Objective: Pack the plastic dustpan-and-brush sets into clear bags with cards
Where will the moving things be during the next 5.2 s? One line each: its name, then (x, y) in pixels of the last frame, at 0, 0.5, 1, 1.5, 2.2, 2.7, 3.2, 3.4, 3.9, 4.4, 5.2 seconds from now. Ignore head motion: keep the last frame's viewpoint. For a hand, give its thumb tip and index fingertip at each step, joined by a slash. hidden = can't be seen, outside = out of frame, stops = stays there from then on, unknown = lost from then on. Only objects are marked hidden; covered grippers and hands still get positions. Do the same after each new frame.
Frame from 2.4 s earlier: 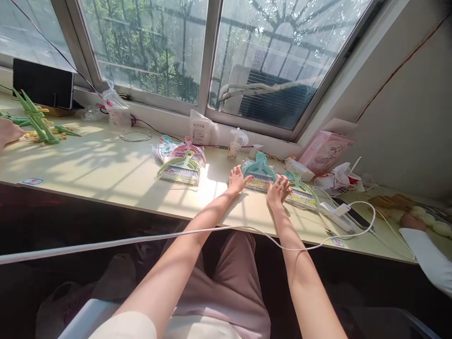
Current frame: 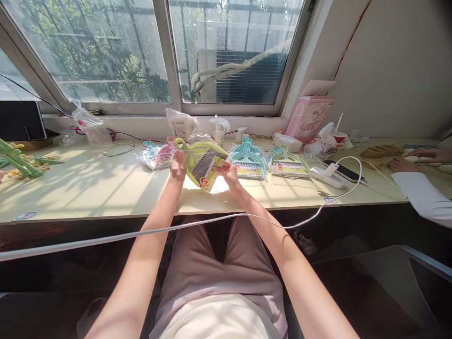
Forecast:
green dustpan: (201, 161) (212, 155) (194, 154) (206, 149) (197, 157) (221, 174) (222, 168) (221, 166) (220, 167) (216, 165) (210, 161)
green hand brush: (201, 160) (211, 155) (196, 155) (215, 148) (251, 163) (240, 176) (225, 171) (223, 170) (222, 169) (218, 166) (211, 161)
printed yellow label card: (210, 173) (221, 167) (221, 181) (206, 195) (206, 195) (206, 195) (206, 195) (206, 195) (206, 195) (206, 195) (214, 167)
left hand: (180, 148)/(186, 145) (164, 138)/(169, 137) (183, 150)/(181, 148) (204, 155)/(204, 148) (181, 145)/(183, 153) (220, 157)/(219, 163) (220, 163)/(219, 159) (218, 161)/(218, 157) (217, 157)/(217, 157) unknown
right hand: (209, 166)/(216, 165) (222, 159)/(227, 161) (221, 175)/(221, 165) (206, 157)/(205, 149) (246, 157)/(244, 157) (235, 166)/(241, 168) (217, 163)/(224, 161) (219, 153)/(224, 148) (216, 150)/(221, 153) (212, 186)/(212, 180) (223, 165)/(216, 170)

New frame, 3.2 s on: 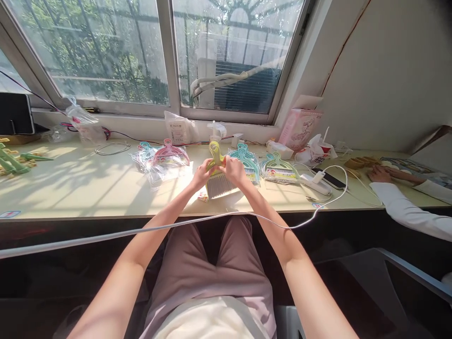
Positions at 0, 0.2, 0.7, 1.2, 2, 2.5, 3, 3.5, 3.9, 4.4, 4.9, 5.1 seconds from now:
green dustpan: (218, 172) (218, 170) (217, 171) (213, 169) (207, 166) (204, 161) (207, 165) (206, 179) (207, 179) (202, 171) (202, 161) (211, 156)
green hand brush: (220, 176) (219, 174) (218, 174) (214, 171) (207, 166) (205, 161) (208, 165) (207, 179) (208, 178) (202, 172) (203, 162) (212, 157)
printed yellow label card: (203, 198) (203, 198) (203, 198) (203, 198) (211, 172) (208, 164) (211, 168) (211, 183) (210, 182) (199, 176) (205, 166) (212, 163)
clear plastic bag: (167, 170) (167, 170) (167, 170) (167, 170) (167, 170) (167, 170) (167, 170) (167, 170) (166, 163) (186, 141) (194, 140) (211, 157)
right hand: (214, 168)/(220, 166) (216, 159)/(221, 153) (213, 155)/(217, 158) (208, 190)/(208, 184) (219, 170)/(212, 174) (215, 166)/(224, 157) (211, 169)/(216, 172) (209, 181)/(215, 181) (211, 182)/(216, 182) (197, 176)/(200, 181) (202, 169)/(205, 170) (211, 165)/(214, 169)

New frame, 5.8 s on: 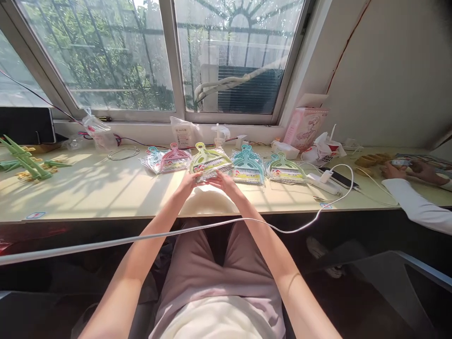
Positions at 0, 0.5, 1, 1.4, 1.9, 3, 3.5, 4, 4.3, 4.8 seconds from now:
green dustpan: (210, 162) (214, 176) (221, 178) (222, 175) (236, 169) (249, 153) (247, 158) stops
green hand brush: (210, 162) (214, 176) (221, 178) (222, 175) (236, 169) (249, 153) (247, 158) stops
printed yellow label card: (211, 167) (216, 181) (222, 183) (223, 180) (235, 177) (249, 160) (246, 164) (247, 168) stops
clear plastic bag: (210, 163) (214, 178) (221, 180) (222, 177) (236, 172) (249, 155) (247, 159) (246, 163) stops
pink dustpan: (175, 159) (175, 159) (175, 159) (175, 159) (175, 159) (175, 159) (175, 159) (176, 160) (181, 163) (202, 161)
pink hand brush: (175, 159) (175, 159) (175, 159) (175, 159) (175, 159) (175, 159) (175, 159) (176, 160) (181, 163) (202, 161)
printed yellow label card: (175, 165) (175, 165) (175, 165) (175, 165) (175, 165) (175, 165) (175, 165) (178, 165) (183, 168) (200, 170)
clear plastic bag: (175, 162) (175, 162) (175, 162) (175, 162) (175, 162) (175, 162) (175, 162) (177, 163) (182, 166) (202, 164)
left hand: (206, 173)/(205, 167) (206, 183)/(206, 180) (211, 188)/(209, 185) (215, 189)/(215, 178) (227, 182)/(218, 166) (242, 161)/(238, 158) (239, 160)/(230, 155) (170, 163)/(164, 160) (176, 169)/(168, 163) unknown
right hand: (211, 167)/(209, 175) (228, 183)/(227, 181) (230, 177)/(235, 183) (234, 177)/(234, 169) (247, 181)/(248, 177) (263, 163)/(265, 154) (256, 165)/(252, 156) (239, 176)/(230, 176) (226, 175)/(216, 175) (207, 179)/(201, 175)

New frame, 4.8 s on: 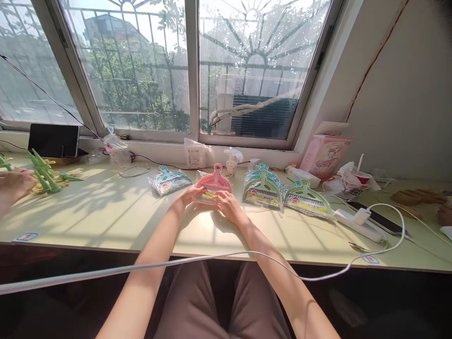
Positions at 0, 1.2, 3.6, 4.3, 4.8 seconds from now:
pink dustpan: (213, 186) (211, 181) (226, 179) (215, 172) (232, 187)
pink hand brush: (213, 186) (211, 181) (226, 180) (218, 174) (234, 187)
printed yellow label card: (210, 195) (212, 191) (222, 218) stops
clear plastic bag: (213, 188) (212, 186) (161, 186) stops
right hand: (217, 205)/(210, 200) (225, 200)/(219, 203) (232, 185)/(236, 191) (228, 186)/(229, 182) (227, 187)/(226, 184)

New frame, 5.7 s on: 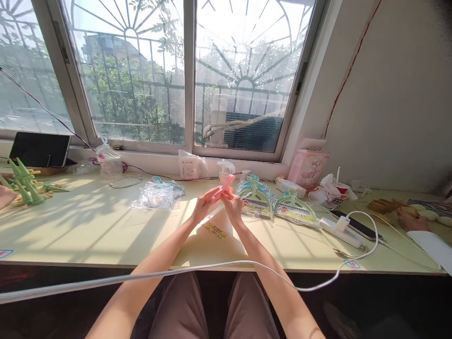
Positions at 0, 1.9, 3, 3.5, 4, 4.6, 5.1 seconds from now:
pink dustpan: (223, 191) (200, 185) (197, 195) (205, 208) (202, 206) (213, 203) (209, 200)
pink hand brush: (227, 189) (205, 183) (233, 201) (269, 242) (271, 236) (214, 204) (209, 201)
left hand: (215, 197)/(220, 189) (197, 191)/(198, 182) (182, 187)/(187, 191) (194, 196)/(193, 202) (190, 196)/(188, 197) (210, 195)/(214, 192) (209, 193)/(208, 190)
right hand: (219, 193)/(216, 196) (204, 189)/(203, 183) (221, 193)/(231, 196) (259, 231)/(266, 233) (272, 228)/(273, 228) (213, 191)/(220, 196) (214, 185)/(218, 183)

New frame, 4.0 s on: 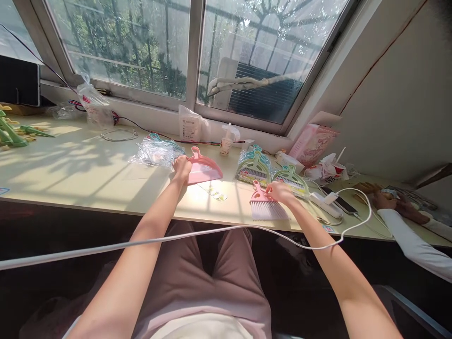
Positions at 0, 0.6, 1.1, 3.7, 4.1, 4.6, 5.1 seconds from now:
pink dustpan: (202, 169) (215, 167) (211, 163) (207, 160) (207, 158) (206, 157) (212, 161)
pink hand brush: (264, 202) (216, 168) (211, 164) (207, 161) (207, 159) (206, 158) (212, 162)
printed yellow label card: (215, 193) (215, 193) (215, 193) (209, 168) (209, 167) (207, 164) (212, 168)
left hand: (191, 158)/(189, 159) (215, 158)/(217, 156) (213, 156)/(211, 153) (209, 156)/(209, 149) (208, 161)/(206, 151) (208, 153)/(204, 148) unknown
right hand: (267, 195)/(267, 195) (217, 155)/(223, 160) (217, 149)/(222, 147) (216, 169)/(207, 172) (218, 168)/(209, 165) (211, 161)/(212, 157) (216, 165)/(220, 165)

